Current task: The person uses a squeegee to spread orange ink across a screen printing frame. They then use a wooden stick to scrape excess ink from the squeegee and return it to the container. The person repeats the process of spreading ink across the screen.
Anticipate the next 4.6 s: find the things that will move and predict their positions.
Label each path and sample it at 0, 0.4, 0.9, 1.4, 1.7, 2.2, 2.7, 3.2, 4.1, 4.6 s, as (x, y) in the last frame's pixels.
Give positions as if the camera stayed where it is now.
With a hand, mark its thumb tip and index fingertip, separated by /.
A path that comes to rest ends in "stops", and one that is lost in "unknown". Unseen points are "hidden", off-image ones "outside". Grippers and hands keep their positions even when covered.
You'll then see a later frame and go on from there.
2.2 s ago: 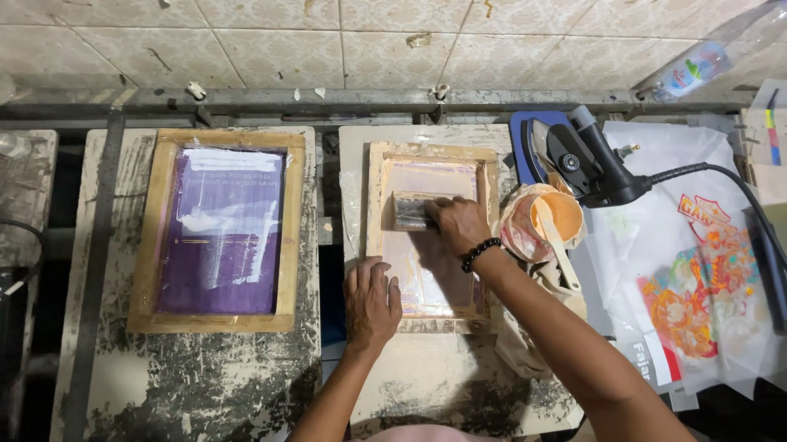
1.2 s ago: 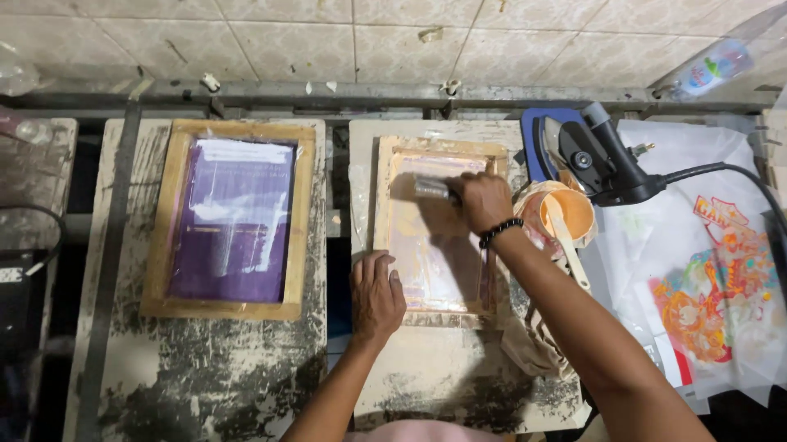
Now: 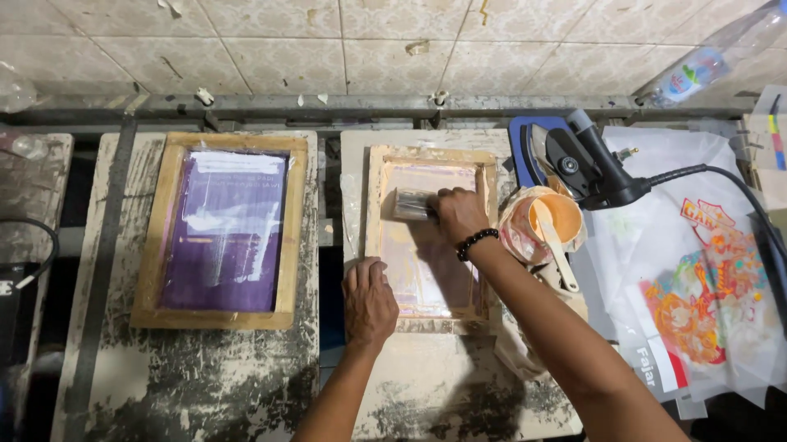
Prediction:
small ink squeegee: (419, 206) (420, 206) (419, 193) (422, 209) (419, 249) (415, 249) (416, 247) (415, 234) (416, 191) (417, 206)
right hand: (439, 218)/(438, 217) (441, 214)/(438, 210) (437, 202)/(442, 196) (439, 217)/(440, 217) (440, 258)/(442, 257) (434, 257)/(436, 256) (434, 255)/(428, 251) (435, 243)/(436, 244) (434, 196)/(438, 194) (431, 215)/(431, 212)

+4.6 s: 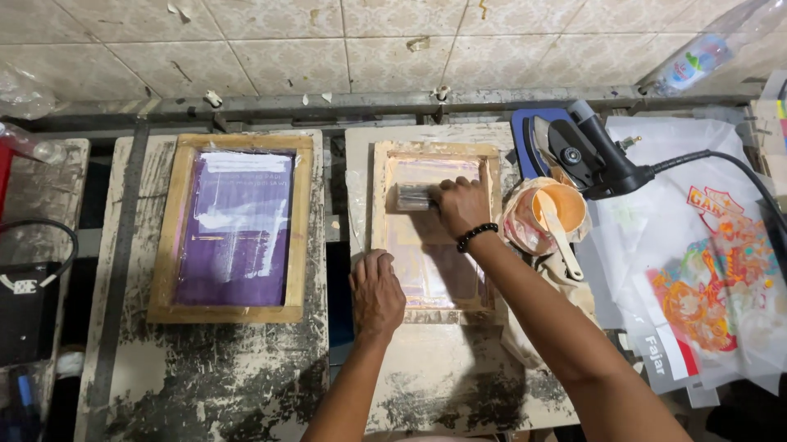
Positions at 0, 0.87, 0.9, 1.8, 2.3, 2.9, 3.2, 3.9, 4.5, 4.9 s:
small ink squeegee: (422, 198) (427, 241) (428, 234) (420, 234) (419, 238) (421, 246) (420, 198) (420, 227) (421, 241) (417, 200)
right hand: (436, 206)/(435, 204) (447, 245)/(449, 242) (449, 239)/(451, 236) (442, 241)/(444, 239) (436, 246)/(434, 243) (444, 251)/(444, 249) (435, 205)/(437, 206) (441, 236)/(442, 234) (439, 247)/(436, 249) (439, 203)/(438, 206)

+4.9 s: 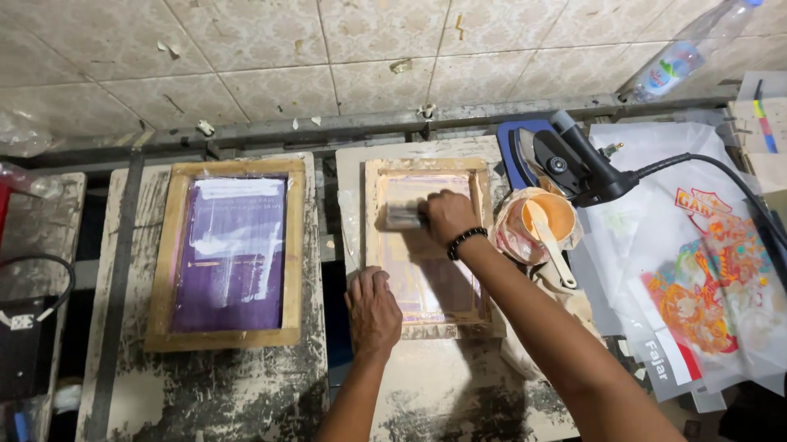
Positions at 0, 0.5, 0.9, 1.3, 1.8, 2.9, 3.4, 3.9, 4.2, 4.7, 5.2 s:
small ink squeegee: (411, 217) (412, 218) (414, 200) (419, 263) (418, 257) (417, 255) (418, 249) (415, 237) (416, 200) (425, 261) (421, 244)
right hand: (432, 220)/(431, 222) (431, 229)/(429, 228) (433, 208)/(437, 204) (441, 265)/(442, 266) (433, 262)/(434, 264) (436, 262)/(437, 264) (440, 258)/(439, 255) (434, 245)/(425, 238) (436, 207)/(433, 203) (448, 264)/(448, 263) (441, 253)/(441, 251)

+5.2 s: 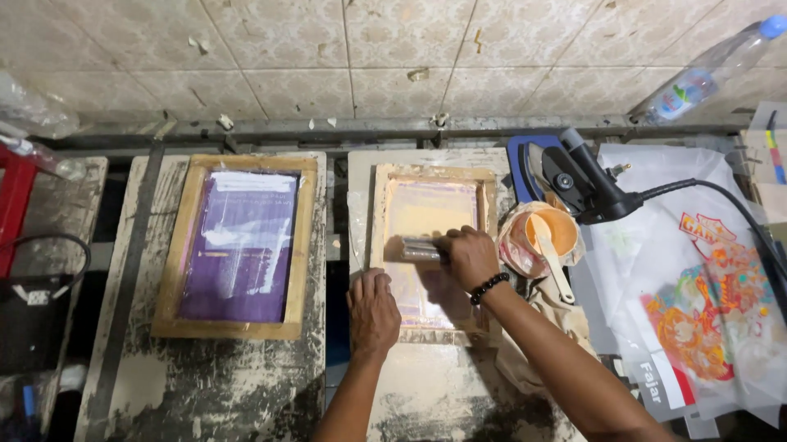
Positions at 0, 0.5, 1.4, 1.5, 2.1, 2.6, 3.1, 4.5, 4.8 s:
small ink squeegee: (425, 249) (419, 270) (420, 204) (419, 237) (418, 250) (415, 219) (422, 219) (423, 264) (424, 202)
right hand: (444, 260)/(445, 257) (436, 274)/(430, 268) (435, 208)/(439, 210) (435, 240)/(432, 237) (434, 261)/(433, 259) (435, 220)/(435, 224) (439, 227)/(438, 227) (442, 272)/(443, 273) (443, 204)/(444, 204)

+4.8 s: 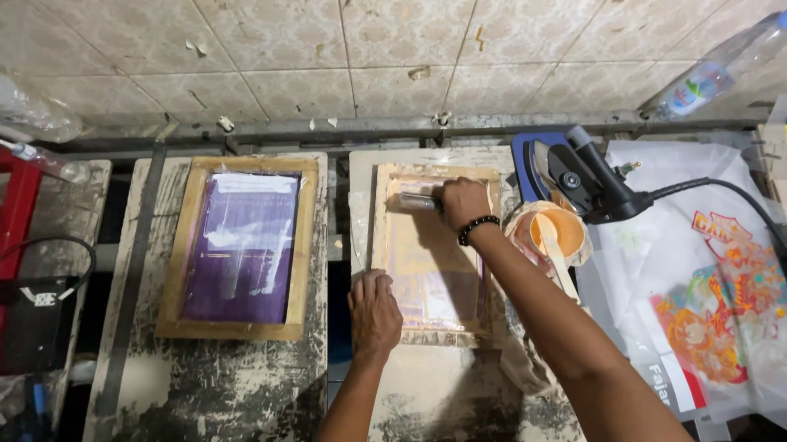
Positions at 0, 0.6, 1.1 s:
small ink squeegee: (424, 201) (422, 218) (426, 199)
right hand: (444, 203)/(444, 203) (440, 227)/(440, 225) (443, 198)/(444, 202)

